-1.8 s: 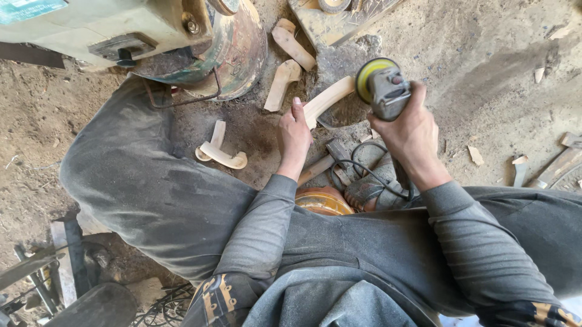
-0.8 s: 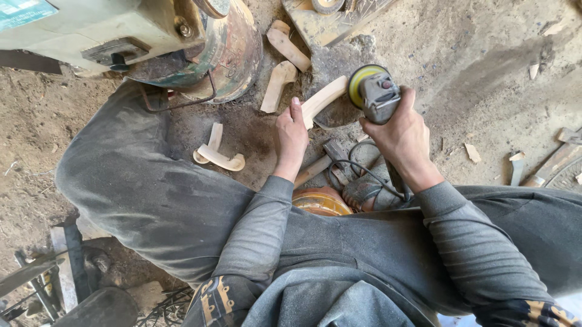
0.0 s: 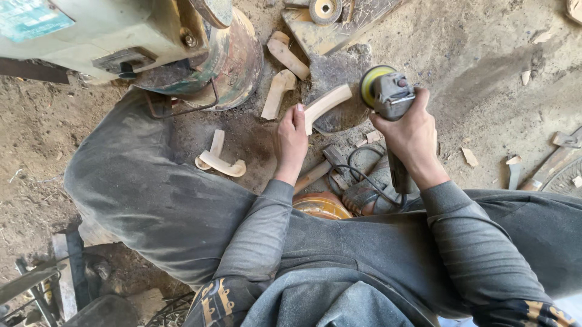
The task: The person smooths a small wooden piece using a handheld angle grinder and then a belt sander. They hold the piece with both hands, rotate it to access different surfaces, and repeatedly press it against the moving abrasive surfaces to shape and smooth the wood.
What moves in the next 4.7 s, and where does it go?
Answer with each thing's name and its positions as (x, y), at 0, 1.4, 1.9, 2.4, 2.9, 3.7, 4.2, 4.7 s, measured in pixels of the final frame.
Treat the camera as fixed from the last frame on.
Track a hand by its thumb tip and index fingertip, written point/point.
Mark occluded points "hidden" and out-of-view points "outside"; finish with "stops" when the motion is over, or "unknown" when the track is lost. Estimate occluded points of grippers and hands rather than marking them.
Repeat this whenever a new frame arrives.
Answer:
angle grinder with yellow sanding disc: (394, 105) (380, 108) (366, 119) (379, 116) (392, 112) (345, 125) (395, 113) (415, 106)
curved wooden handle piece: (326, 104) (321, 110) (314, 115) (319, 114) (324, 112) (306, 119) (321, 109) (338, 113)
left hand: (299, 105)/(302, 106) (292, 107)/(302, 119) (291, 108)/(301, 126) (290, 111)/(300, 123) (291, 109)/(301, 124) (290, 106)/(299, 127) (290, 101)/(297, 114) (355, 82)/(335, 67)
right hand: (374, 117)/(413, 90) (363, 120)/(403, 92) (351, 135)/(385, 102) (360, 125)/(399, 97) (371, 116)/(410, 95) (332, 148)/(362, 109) (373, 114)/(415, 93) (398, 99)/(436, 85)

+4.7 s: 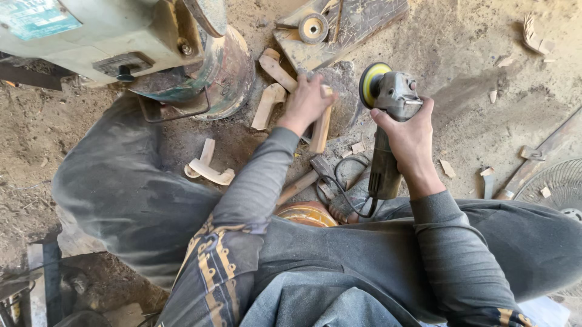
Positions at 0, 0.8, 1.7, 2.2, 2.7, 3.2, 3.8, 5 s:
angle grinder with yellow sanding disc: (391, 118) (377, 124) (365, 132) (352, 139) (361, 137) (356, 139) (347, 144) (351, 137)
curved wooden handle piece: (321, 124) (311, 125) (299, 124) (298, 126) (300, 126) (299, 127) stops
left hand: (337, 95)/(319, 80) (280, 119)/(286, 127) (264, 104)/(261, 97) (272, 108)/(268, 105) (269, 107)/(266, 106) (269, 108)/(266, 106) (266, 106)/(263, 105) (266, 105)/(263, 102)
right hand: (375, 112)/(410, 99) (360, 137)/(397, 106) (349, 145)/(382, 116) (338, 157)/(371, 123) (344, 151)/(379, 123) (343, 157)/(374, 127) (336, 162)/(368, 129) (337, 151)/(368, 122)

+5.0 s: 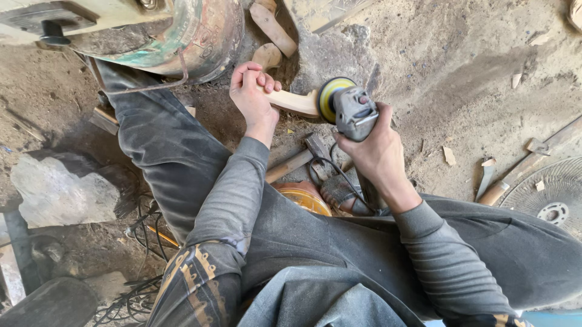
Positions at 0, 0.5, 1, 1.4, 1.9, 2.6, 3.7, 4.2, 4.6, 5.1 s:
angle grinder with yellow sanding disc: (356, 120) (361, 116) (380, 112) (386, 120) (366, 123) (353, 127) (399, 141) (414, 139) (452, 115) (453, 119)
curved wooden handle piece: (291, 102) (293, 101) (292, 106) (309, 123) (312, 119) (309, 118) (304, 101) (307, 90) (301, 100) (291, 107)
left hand: (258, 72)/(255, 68) (257, 68)/(255, 67) (255, 76)/(262, 69) (303, 147)/(297, 140) (299, 138)/(296, 129) (295, 133)/(293, 127) (297, 120)/(293, 101) (312, 120)/(320, 103) (309, 110)/(316, 82) (293, 108)/(295, 78)
right hand: (338, 135)/(376, 103) (340, 128)/(379, 96) (355, 115)/(397, 88) (359, 121)/(404, 91) (349, 128)/(390, 95) (344, 134)/(383, 97) (388, 103)/(415, 90) (434, 93)/(407, 88) (490, 79)/(444, 78) (482, 103)/(444, 97)

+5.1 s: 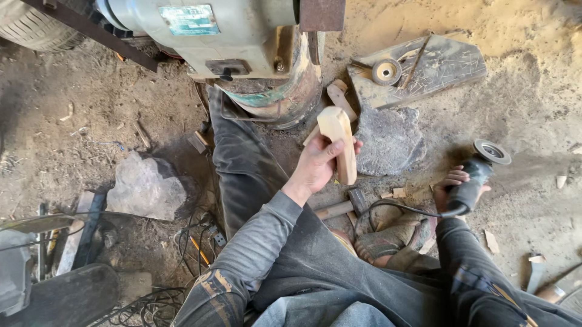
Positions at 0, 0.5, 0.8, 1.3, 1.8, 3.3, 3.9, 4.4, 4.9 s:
angle grinder with yellow sanding disc: (471, 180) (412, 169) (404, 177) (371, 146) stops
curved wooden handle piece: (341, 142) (281, 147) (254, 164) (247, 145) (351, 132) (340, 92) (338, 94) (336, 75) (336, 83)
left hand: (344, 141)/(347, 123) (258, 117)/(300, 124) (226, 132)/(275, 160) (223, 121)/(258, 138) (261, 95)/(257, 103) (352, 104)/(360, 113) (349, 96)/(353, 110) (347, 105)/(331, 103) (347, 100)/(350, 108)
right hand: (499, 178)/(465, 168) (416, 158)/(409, 168) (413, 156)/(403, 174) (387, 121)/(400, 130) (359, 105)/(346, 114) (342, 30)/(338, 26) (348, 30)/(348, 25) (357, 10)/(331, 29) (342, 22)/(332, 27)

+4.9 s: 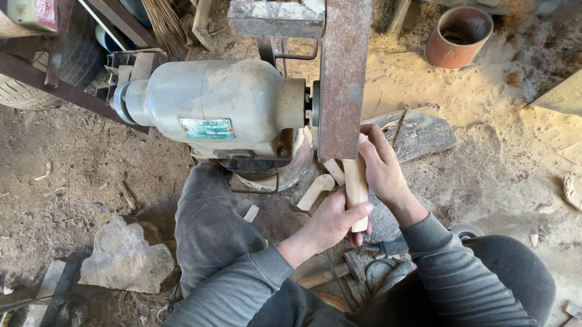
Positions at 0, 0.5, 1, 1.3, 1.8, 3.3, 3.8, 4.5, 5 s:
curved wooden handle piece: (357, 185) (346, 187) (430, 136) (396, 184) (394, 169) (357, 173) (343, 169) (349, 187) (352, 191)
left hand: (370, 205)/(369, 205) (362, 205)/(364, 208) (374, 259)/(357, 244) (367, 277)/(354, 255) (384, 238)/(358, 232) (363, 190)/(359, 177) (356, 173)/(349, 159) (361, 189)/(366, 187) (365, 194)/(372, 189)
right hand: (362, 136)/(351, 135) (347, 142)/(351, 138) (411, 169)/(419, 163) (390, 198)/(408, 198) (395, 181)/(387, 187) (379, 163)/(367, 148) (352, 166)/(353, 152) (346, 165)/(341, 145) (344, 161)/(342, 144)

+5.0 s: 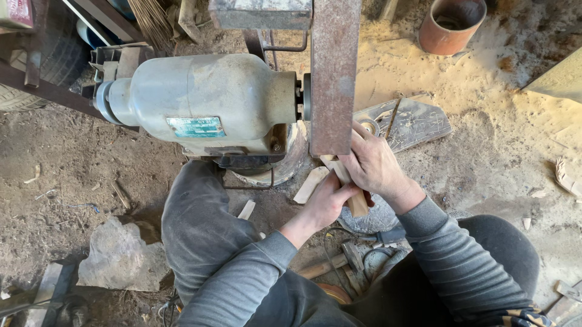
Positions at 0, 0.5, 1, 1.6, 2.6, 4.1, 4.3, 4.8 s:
curved wooden handle piece: (346, 180) (341, 182) (337, 181) (331, 183) (356, 176) (357, 180) (352, 181) (342, 175)
left hand: (359, 182)/(367, 178) (353, 187)/(359, 185) (348, 187)/(357, 188) (341, 190)/(347, 189) (368, 204)/(348, 177) (371, 191)/(374, 189) (364, 193)/(367, 189) (352, 186)/(357, 186)
right hand: (338, 149)/(335, 132) (341, 145)/(337, 137) (340, 143)/(330, 141) (342, 142)/(338, 140) (377, 143)/(363, 136) (346, 130)/(342, 102) (349, 131)/(350, 102) (335, 141)/(361, 105)

